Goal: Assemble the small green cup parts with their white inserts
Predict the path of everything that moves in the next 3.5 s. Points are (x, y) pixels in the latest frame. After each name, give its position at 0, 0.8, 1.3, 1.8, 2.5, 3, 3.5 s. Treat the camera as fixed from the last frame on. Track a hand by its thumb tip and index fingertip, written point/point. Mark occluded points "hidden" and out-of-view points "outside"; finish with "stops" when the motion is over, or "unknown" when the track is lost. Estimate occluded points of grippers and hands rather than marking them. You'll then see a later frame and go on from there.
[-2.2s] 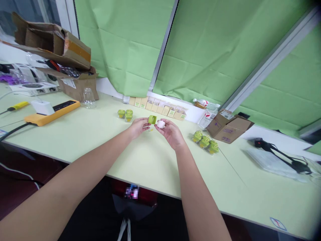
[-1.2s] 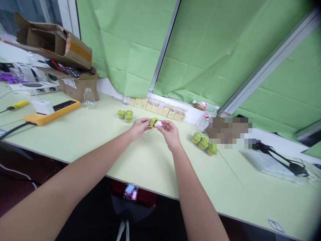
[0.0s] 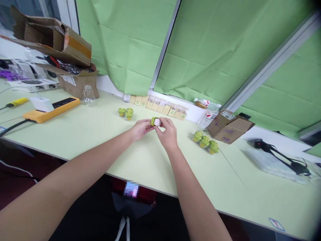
green cup lid: (153, 122) (155, 121) (154, 121) (154, 121) (156, 125) (157, 132) (164, 129)
white insert: (157, 122) (159, 123) (157, 122) (157, 121) (160, 127) (158, 128) (163, 133)
left hand: (154, 122)/(155, 121) (155, 120)/(156, 121) (155, 122)/(157, 121) (154, 122)/(157, 121) (157, 123)/(156, 124) (158, 126)/(158, 126) (154, 131)/(155, 124)
right hand: (156, 127)/(156, 120) (158, 121)/(161, 117) (160, 120)/(160, 120) (161, 120)/(160, 120) (163, 121)/(160, 123) (157, 128)/(157, 129) (165, 124)/(166, 126)

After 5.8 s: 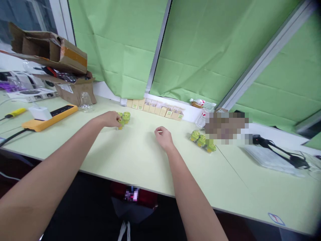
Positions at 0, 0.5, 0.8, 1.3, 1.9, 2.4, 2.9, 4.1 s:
green cup lid: (133, 124) (118, 118) stops
small clear cup: (133, 129) (118, 122) stops
green cup lid: (211, 147) (211, 147) (210, 145) (209, 143) (151, 131) (156, 128) (166, 129) (156, 126)
small clear cup: (209, 151) (209, 151) (196, 147) (175, 142) (151, 135) (153, 133) (150, 132) hidden
right hand: (156, 132)/(156, 132) (161, 129)/(161, 129) (203, 135)/(212, 133) (202, 144)/(204, 143) (151, 131)/(150, 129) (158, 124)/(157, 126) (168, 124)/(169, 126) (154, 128)/(154, 127)

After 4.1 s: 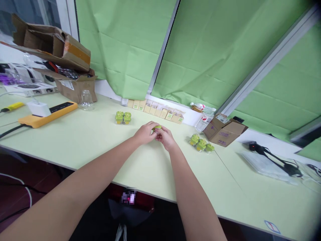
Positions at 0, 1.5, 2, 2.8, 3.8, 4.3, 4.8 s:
left hand: (155, 132)/(161, 127) (157, 129)/(158, 124) (155, 129)/(158, 126) (153, 126)/(153, 119) (152, 128)/(153, 129) stops
right hand: (156, 130)/(155, 129) (163, 130)/(163, 131) (160, 131)/(164, 133) (150, 129)/(154, 124) (152, 132)/(152, 124) (165, 127)/(160, 125) (162, 126)/(159, 124)

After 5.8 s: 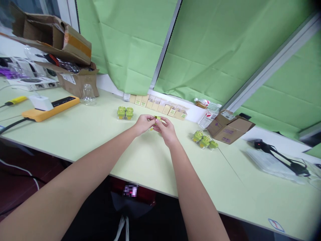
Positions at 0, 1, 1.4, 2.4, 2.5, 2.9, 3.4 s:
green cup lid: (158, 119) (158, 121) (160, 121) (167, 124) stops
right hand: (156, 120)/(158, 118) (157, 120)/(158, 120) (159, 119)/(162, 119) (165, 122)/(164, 121) (165, 122)/(165, 121) (167, 123)/(166, 120) (165, 122)/(164, 120)

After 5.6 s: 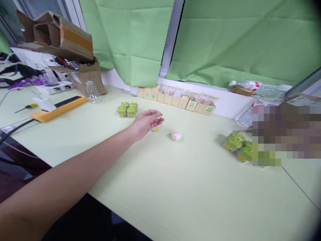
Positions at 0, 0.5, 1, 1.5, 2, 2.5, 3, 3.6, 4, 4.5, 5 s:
green cup lid: hidden hidden hidden (167, 124) (169, 128) (163, 125) (160, 126) (165, 134) (165, 133) (168, 128) (168, 127)
left hand: (161, 114)/(159, 115) (157, 109)/(155, 110) (167, 121)/(168, 122) (165, 125)/(165, 120) (163, 136)/(175, 121) (167, 133)/(171, 118) (163, 130)/(169, 118) (164, 134)/(176, 123) (165, 136)/(176, 124) (166, 127)/(171, 122) (166, 127)/(170, 123)

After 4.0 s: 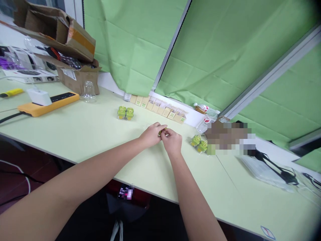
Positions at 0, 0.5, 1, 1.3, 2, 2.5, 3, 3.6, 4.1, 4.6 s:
green cup lid: (161, 133) (164, 129) (164, 129) (164, 127) (165, 127) (166, 128) (167, 127) (167, 126) (158, 119) (158, 120)
left hand: (161, 135)/(168, 127) (162, 129)/(165, 126) (162, 129)/(165, 126) (161, 127)/(164, 125) (162, 126)/(165, 124) (163, 127)/(166, 125) (166, 126)/(166, 127) (166, 124)/(167, 125) (157, 117)/(155, 118) (158, 117)/(156, 120)
right hand: (163, 131)/(161, 133) (166, 130)/(164, 129) (166, 128)/(163, 127) (166, 127)/(164, 127) (165, 127)/(168, 126) (165, 128)/(165, 128) (166, 127)/(167, 126) (166, 126)/(167, 126) (164, 140)/(161, 134) (162, 137)/(162, 131)

